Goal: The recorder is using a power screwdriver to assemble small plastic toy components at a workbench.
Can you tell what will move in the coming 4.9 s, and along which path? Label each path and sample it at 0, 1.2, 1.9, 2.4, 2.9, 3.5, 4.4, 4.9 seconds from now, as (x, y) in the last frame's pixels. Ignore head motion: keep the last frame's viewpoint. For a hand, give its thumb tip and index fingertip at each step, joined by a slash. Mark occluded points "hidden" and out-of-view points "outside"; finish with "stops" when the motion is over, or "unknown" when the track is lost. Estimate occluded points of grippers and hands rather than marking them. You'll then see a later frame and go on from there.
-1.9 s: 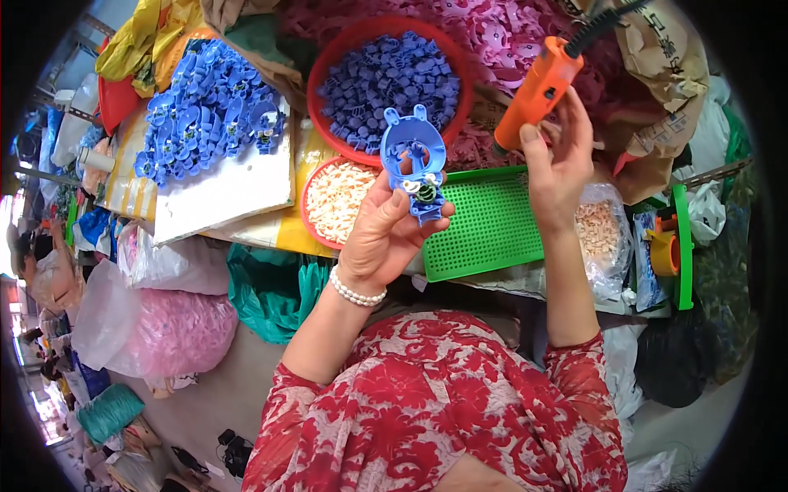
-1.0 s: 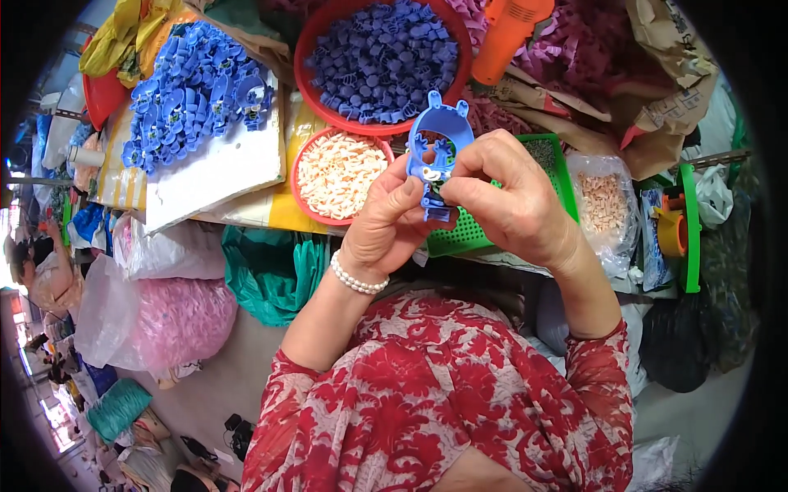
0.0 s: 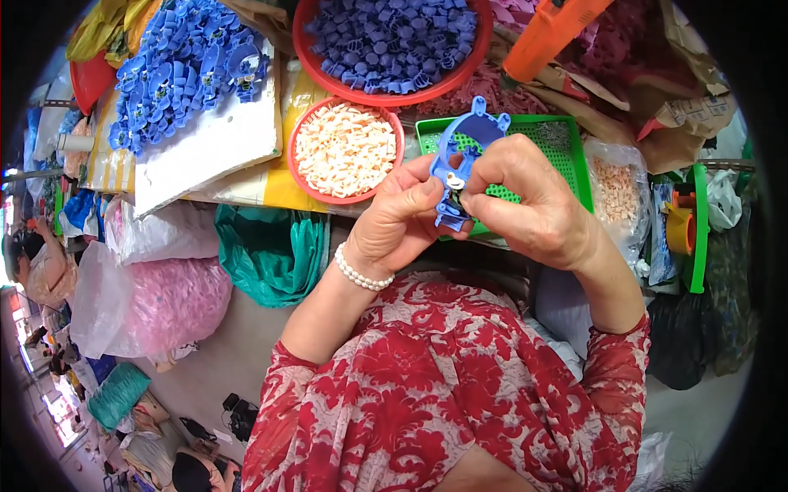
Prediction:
blue bear-shaped toy shell: (465, 164) (438, 161) (426, 180) (423, 168) (422, 155) (439, 173) (447, 184) (452, 186)
left hand: (433, 177)/(462, 158) (444, 211)/(431, 141) (446, 226)/(436, 162) (436, 221)/(438, 172) (423, 203)/(431, 166) (435, 215)/(439, 162) (457, 221)/(445, 177) (463, 219)/(447, 180)
right hand: (483, 212)/(480, 206) (472, 214)/(466, 191) (460, 218)/(462, 208) (453, 218)/(458, 203) (452, 224)/(448, 195) (478, 206)/(478, 186) (481, 206)/(490, 205) (475, 201)/(487, 209)

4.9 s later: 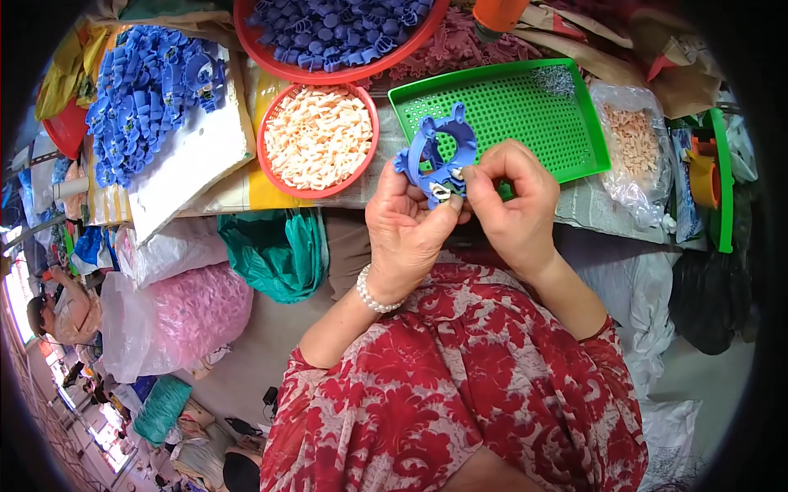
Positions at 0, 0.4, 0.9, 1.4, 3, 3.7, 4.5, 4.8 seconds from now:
blue bear-shaped toy shell: (441, 157) (440, 157) (459, 193) (461, 199) (459, 203) (462, 197) (464, 210) (439, 215)
small blue plastic stem piece: hidden hidden hidden hidden (502, 181) (501, 162) (502, 181) (495, 186)
left hand: (459, 194)/(435, 151) (461, 199)/(436, 144) (467, 238)/(463, 175) (468, 244)/(464, 179) (465, 239)/(440, 164) (448, 231)/(447, 163) (449, 237)/(431, 165) (421, 244)/(410, 161)
right hand: (470, 171)/(486, 179) (466, 170)/(475, 154) (496, 153)/(471, 151) (474, 188)/(462, 167) (502, 191)/(486, 181) (508, 168)/(485, 166) (505, 188)/(486, 179) (503, 193)/(481, 181)

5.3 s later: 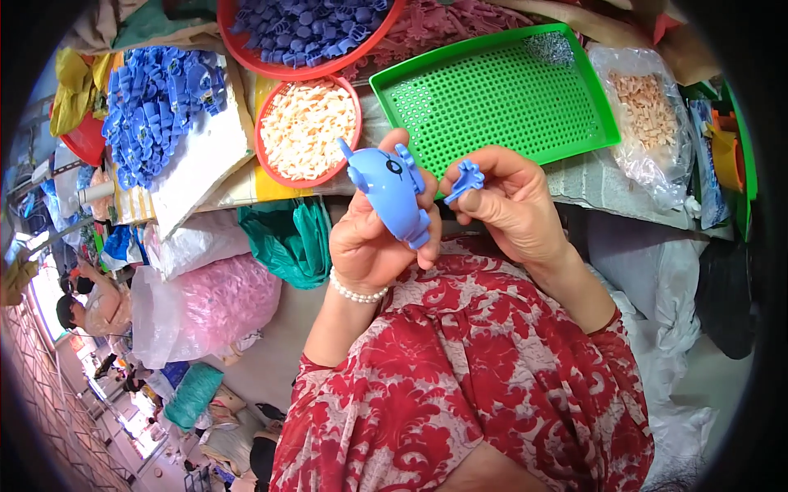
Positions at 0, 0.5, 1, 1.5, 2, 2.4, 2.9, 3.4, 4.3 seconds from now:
blue bear-shaped toy shell: (389, 193) (382, 189) (398, 197) (442, 173) (446, 170) (444, 171) (440, 183) (419, 170) (431, 157)
small blue plastic stem piece: (465, 181) (472, 197) (473, 213) (479, 188) (488, 180) (476, 180) hidden hidden hidden
left hand: (368, 214)/(397, 131) (382, 190)/(422, 146) (383, 210)/(427, 162) (406, 189)/(452, 162) (428, 198)/(455, 165) (434, 202)/(457, 167) (459, 213)/(433, 149) (438, 197)/(413, 148) (404, 181)/(408, 139)
right hand: (467, 198)/(453, 171) (467, 222)/(467, 182) (467, 239)/(468, 206) (475, 225)/(477, 195) (489, 209)/(480, 183) (486, 201)/(472, 183) (477, 194)/(478, 200) (477, 186)/(480, 172) (461, 178)/(465, 145)

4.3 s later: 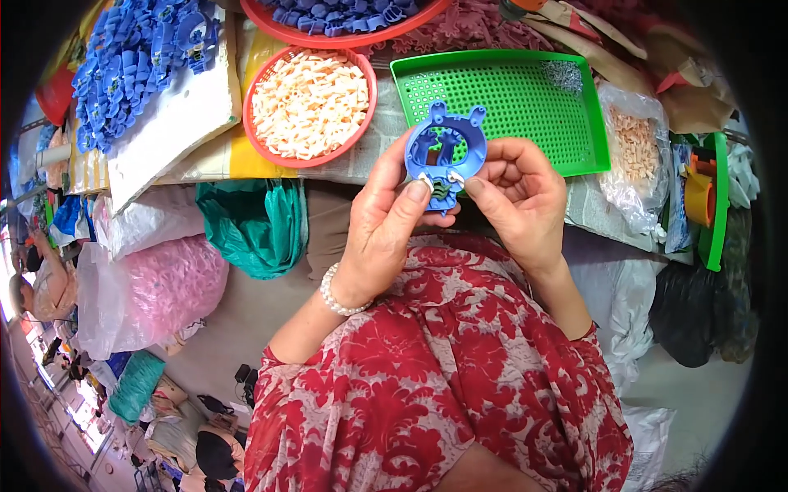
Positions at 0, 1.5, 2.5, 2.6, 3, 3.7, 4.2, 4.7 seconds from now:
blue bear-shaped toy shell: (445, 155) (432, 146) (428, 141) (430, 135) (383, 142) (379, 125) (403, 135) (419, 138)
orange power screwdriver: (527, 5) (527, 5) (527, 5) (527, 5) (527, 5) outside (634, 112) (632, 241)
left hand: (420, 175)/(419, 132) (423, 189)/(391, 133) (413, 171)/(406, 123) (417, 167)/(410, 120) (399, 184)/(376, 133) (389, 172)/(373, 123) (407, 182)/(392, 130) (421, 180)/(400, 137)
right hand: (472, 181)/(478, 149) (447, 169)/(455, 188) (446, 166)/(460, 177) (448, 159)/(466, 175) (495, 127)/(499, 134) outside (639, 164)/(547, 34) (658, 380)/(579, 87)

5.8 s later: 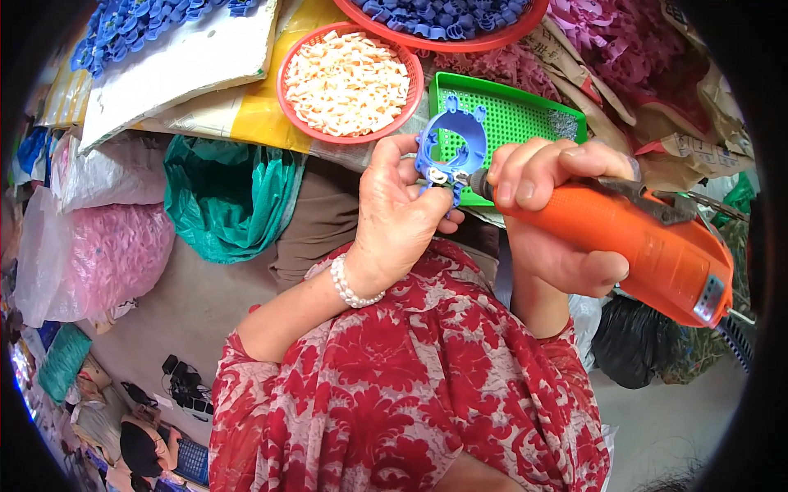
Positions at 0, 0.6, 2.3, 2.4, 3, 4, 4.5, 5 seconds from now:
blue bear-shaped toy shell: (451, 148) (414, 125) (457, 152) (459, 153) (455, 152) (454, 151) (444, 149) (242, 139)
orange power screwdriver: (616, 239) (621, 179) (633, 260) (631, 261) (615, 234) (611, 233) (602, 234) (634, 209)
left hand: (448, 187)/(430, 144) (422, 171)/(396, 123) (449, 191)/(443, 153) (451, 192)/(445, 154) (451, 193)/(448, 162) (448, 193)/(446, 161) (447, 195)/(445, 163) (256, 177)/(231, 141)
right hand: (627, 301)/(583, 156) (633, 204)/(586, 109) (663, 346)/(663, 169) (654, 345)/(656, 172) (633, 305)/(592, 141) (626, 297)/(580, 138) (618, 307)/(568, 149) (664, 265)/(616, 136)

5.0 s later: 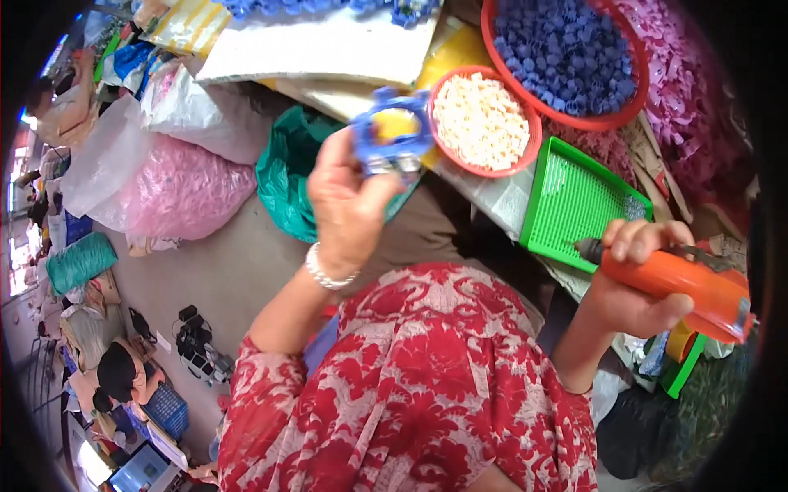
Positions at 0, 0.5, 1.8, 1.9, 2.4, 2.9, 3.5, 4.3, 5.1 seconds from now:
orange power screwdriver: (675, 283) (667, 259) (675, 261) (670, 259) (672, 258) (664, 254) (665, 253) (661, 268) (664, 277)
teal plastic bag: (295, 172) (295, 172) (313, 169) (311, 168) (260, 173) (299, 192) (302, 166) (297, 153) (292, 169)
left hand: (393, 169)/(382, 130) (327, 138)/(304, 107) (319, 155)/(299, 143) (320, 162)/(310, 151) (225, 141)/(229, 128) (392, 220)/(375, 218) (407, 200)/(382, 168) (337, 140)/(347, 122) (351, 149)/(352, 139)
right hand: (688, 327)/(673, 222) (666, 279)/(647, 203) (675, 273)/(658, 211) (671, 270)/(653, 210) (674, 266)/(655, 207) (664, 264)/(648, 209) (665, 263)/(649, 209) (659, 276)/(650, 228) (658, 285)/(649, 232)

